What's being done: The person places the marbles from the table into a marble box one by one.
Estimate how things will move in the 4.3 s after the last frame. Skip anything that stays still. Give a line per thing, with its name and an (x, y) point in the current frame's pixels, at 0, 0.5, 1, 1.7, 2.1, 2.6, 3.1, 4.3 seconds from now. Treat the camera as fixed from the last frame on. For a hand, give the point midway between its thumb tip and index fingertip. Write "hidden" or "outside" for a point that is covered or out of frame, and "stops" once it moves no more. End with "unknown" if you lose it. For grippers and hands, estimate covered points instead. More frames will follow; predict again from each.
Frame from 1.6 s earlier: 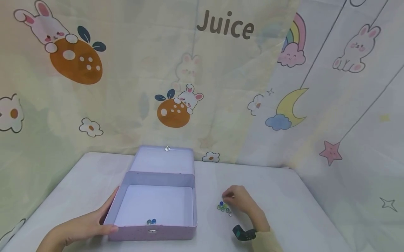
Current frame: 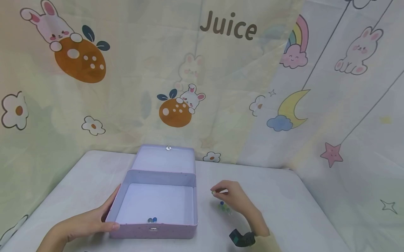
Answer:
yellow-green glass marble: (213, 193) (200, 187) (183, 183) (174, 190) (173, 193) (169, 194) (154, 203) hidden
right hand: (214, 194) (200, 191) (184, 188) (176, 194) (175, 197) (170, 197) (193, 183) (230, 204)

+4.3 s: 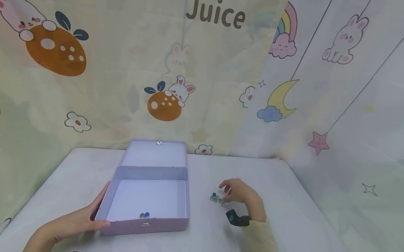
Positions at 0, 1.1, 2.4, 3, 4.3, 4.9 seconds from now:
clear grayish glass marble: (223, 203) (222, 194) (214, 185) (207, 181) (168, 187) (161, 190)
right hand: (222, 196) (223, 194) (215, 187) (208, 182) (171, 188) (164, 192)

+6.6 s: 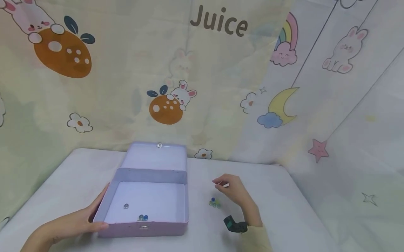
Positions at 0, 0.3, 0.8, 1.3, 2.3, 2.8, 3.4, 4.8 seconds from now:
dark green glass marble: (218, 206) (218, 206) (219, 205) (221, 196) (218, 190) (213, 187) (203, 186) (167, 189)
right hand: (215, 186) (217, 197) (218, 201) (222, 200) (219, 194) (214, 189) (202, 187) (171, 192)

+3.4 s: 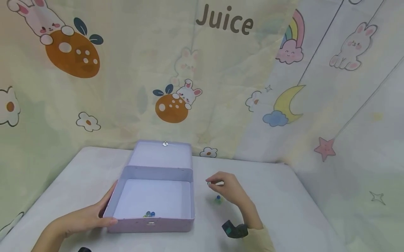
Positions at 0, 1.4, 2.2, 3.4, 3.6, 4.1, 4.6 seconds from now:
dark green glass marble: (209, 183) (173, 187) (167, 190) (128, 205) (128, 205) hidden hidden
right hand: (208, 185) (177, 189) (170, 193) (218, 190) (221, 196) stops

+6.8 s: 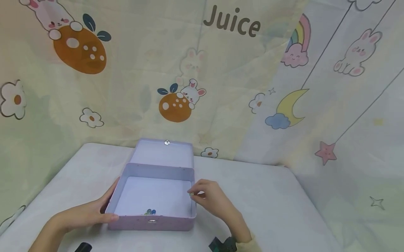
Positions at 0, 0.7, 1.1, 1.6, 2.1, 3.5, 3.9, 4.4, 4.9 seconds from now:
light green glass marble: (191, 193) (180, 188) (176, 189) (169, 190) (166, 188) (132, 206) hidden hidden hidden
green glass marble: (220, 203) (220, 203) (220, 203) (220, 203) (220, 203) (220, 203) (220, 203) (222, 201) (223, 189)
right hand: (191, 197) (182, 191) (178, 192) (171, 192) (169, 192) (215, 188) (217, 197) (220, 196) (223, 192)

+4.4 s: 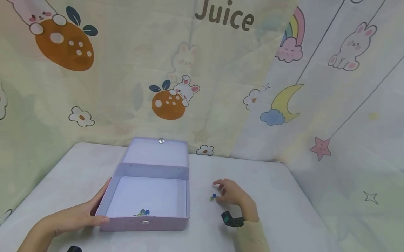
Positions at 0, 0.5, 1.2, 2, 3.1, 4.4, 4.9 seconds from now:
green glass marble: (217, 200) (218, 188) (213, 186) (209, 181) (172, 180) (159, 189) (140, 194)
right hand: (216, 194) (219, 190) (214, 188) (209, 184) (174, 184) (162, 192) (180, 177)

